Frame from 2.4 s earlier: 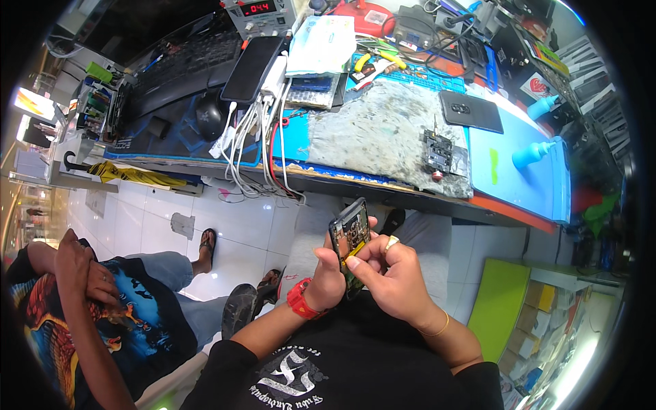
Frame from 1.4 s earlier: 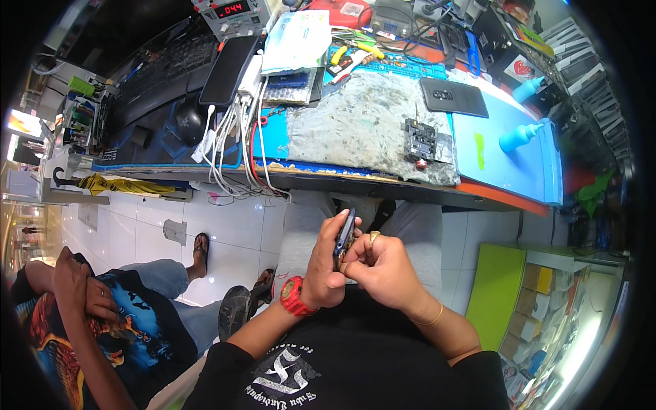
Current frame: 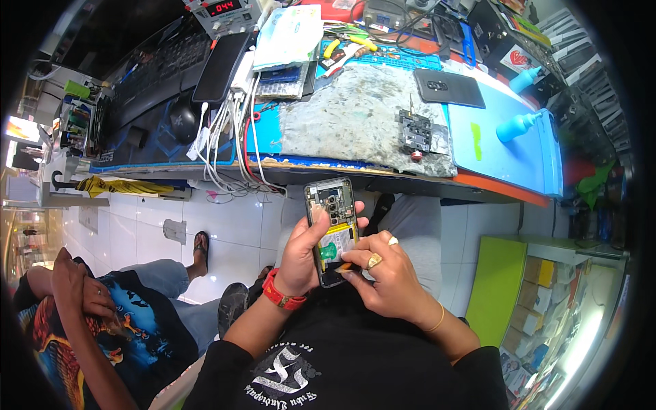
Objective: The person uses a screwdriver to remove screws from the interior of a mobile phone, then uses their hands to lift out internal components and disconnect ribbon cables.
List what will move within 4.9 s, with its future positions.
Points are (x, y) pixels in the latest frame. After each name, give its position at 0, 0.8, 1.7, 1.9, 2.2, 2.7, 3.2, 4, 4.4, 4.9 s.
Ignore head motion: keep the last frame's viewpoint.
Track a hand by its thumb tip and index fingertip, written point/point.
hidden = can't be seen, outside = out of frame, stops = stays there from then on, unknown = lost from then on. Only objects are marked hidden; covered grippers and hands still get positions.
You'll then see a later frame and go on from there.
opened smartphone: (332, 230) (338, 221) (348, 223) (347, 224) (349, 224) (345, 224) (353, 228) (345, 225) stops
yellow-edged phone battery: (337, 243) (342, 235) (350, 246) (349, 246) (351, 246) (348, 246) (354, 247) (347, 246) (345, 241) (345, 241)
left hand: (317, 209)/(347, 196) (354, 252)/(355, 202) (366, 263)/(361, 211) (365, 264)/(361, 211) (366, 264)/(361, 210) (364, 263)/(361, 214) (361, 254)/(358, 215) (361, 260)/(361, 219) (360, 252)/(355, 211) (356, 249)/(354, 213)
right hand: (349, 273)/(347, 261) (362, 274)/(352, 266) (370, 233)/(375, 234) (370, 232)/(374, 232) (371, 230)/(374, 231) (372, 232)/(372, 231) (370, 232)/(371, 229) (370, 234)/(376, 237) (365, 236)/(369, 234) (364, 231)/(369, 233)

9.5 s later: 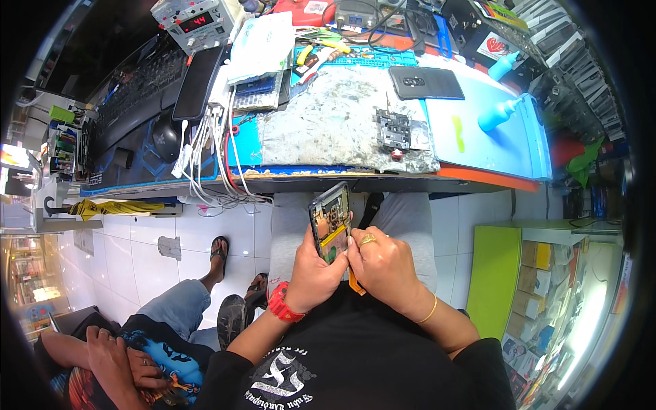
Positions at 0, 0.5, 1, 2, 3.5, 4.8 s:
left hand: (347, 252)/(339, 214) (346, 253)/(341, 217) (343, 252)/(340, 222) (342, 250)/(334, 211) (285, 235)/(337, 202) (284, 241)/(333, 201)
right hand: (351, 244)/(356, 238) (351, 240)/(355, 236) (351, 237)/(359, 243) (351, 242)/(356, 241) (335, 254)/(333, 239) (333, 257)/(328, 250)

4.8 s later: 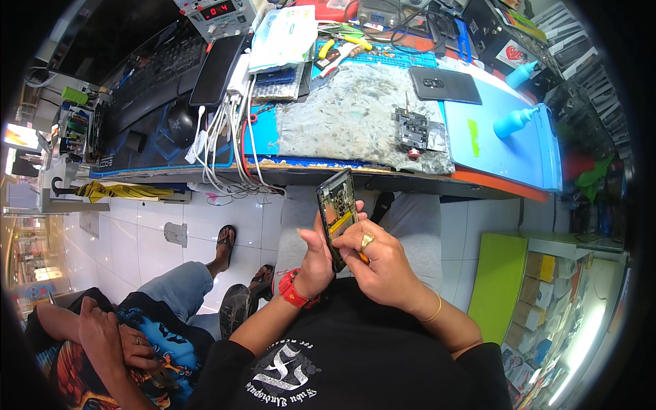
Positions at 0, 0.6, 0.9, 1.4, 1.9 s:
opened smartphone: (338, 217) (345, 220) (338, 216) (322, 213) (321, 205)
yellow-edged phone battery: (343, 229) (348, 233) (344, 231) (354, 218) (385, 216)
left hand: (296, 233)/(346, 196) (311, 241)/(349, 203) (313, 239)/(346, 204) (343, 225)/(334, 201) (338, 214)/(336, 186)
right hand: (344, 252)/(339, 245) (348, 256)/(352, 256) (346, 258)/(351, 261) (360, 242)/(360, 232) (387, 227)/(399, 222)

